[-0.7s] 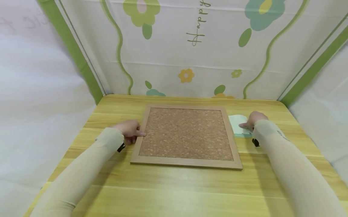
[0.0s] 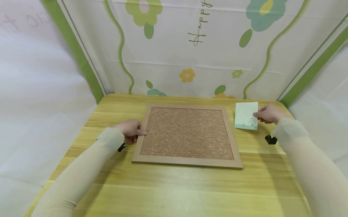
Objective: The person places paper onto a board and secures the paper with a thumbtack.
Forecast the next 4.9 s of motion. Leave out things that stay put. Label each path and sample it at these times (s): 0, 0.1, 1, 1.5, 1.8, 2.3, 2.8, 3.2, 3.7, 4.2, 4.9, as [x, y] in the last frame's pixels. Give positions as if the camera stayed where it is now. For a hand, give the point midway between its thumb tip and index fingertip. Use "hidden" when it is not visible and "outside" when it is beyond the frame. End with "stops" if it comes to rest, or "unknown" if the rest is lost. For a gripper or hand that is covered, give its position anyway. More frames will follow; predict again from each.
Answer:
pale green note paper: [246, 116] [249, 112] [224, 106] [204, 116] [197, 120] [190, 126] [190, 134] [190, 137] stops
left hand: [142, 136] [142, 136] [141, 136] [145, 133] [168, 125] [181, 131] [181, 139] [179, 143] [178, 143] [177, 144] [180, 139]
right hand: [258, 118] [259, 114] [234, 107] [214, 117] [206, 121] [200, 127] [200, 136] [201, 140] [199, 141] stops

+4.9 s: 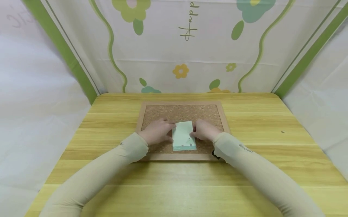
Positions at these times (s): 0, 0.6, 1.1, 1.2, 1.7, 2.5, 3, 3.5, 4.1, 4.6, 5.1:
small metal thumbtack: [282, 131] [282, 131] [282, 131] [282, 131] [282, 131] [282, 131] [282, 131] [282, 131] [277, 129] [277, 129] [270, 120]
right hand: [193, 137] [194, 138] [194, 137] [194, 136] [218, 118] [295, 131] [288, 134] [285, 133] [282, 131] [280, 130] [274, 121]

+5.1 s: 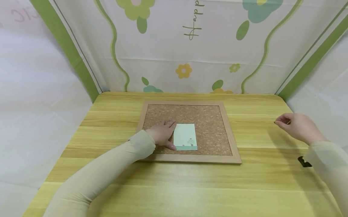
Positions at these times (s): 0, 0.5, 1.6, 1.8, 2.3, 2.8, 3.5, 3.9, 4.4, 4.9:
small metal thumbtack: [275, 122] [254, 118] [209, 126] [204, 128] [194, 131] [192, 131] [191, 129] [187, 134] [183, 136] [182, 134]
right hand: [278, 124] [258, 120] [212, 128] [207, 130] [198, 133] [194, 132] [193, 130] [189, 136] [183, 137] [183, 134]

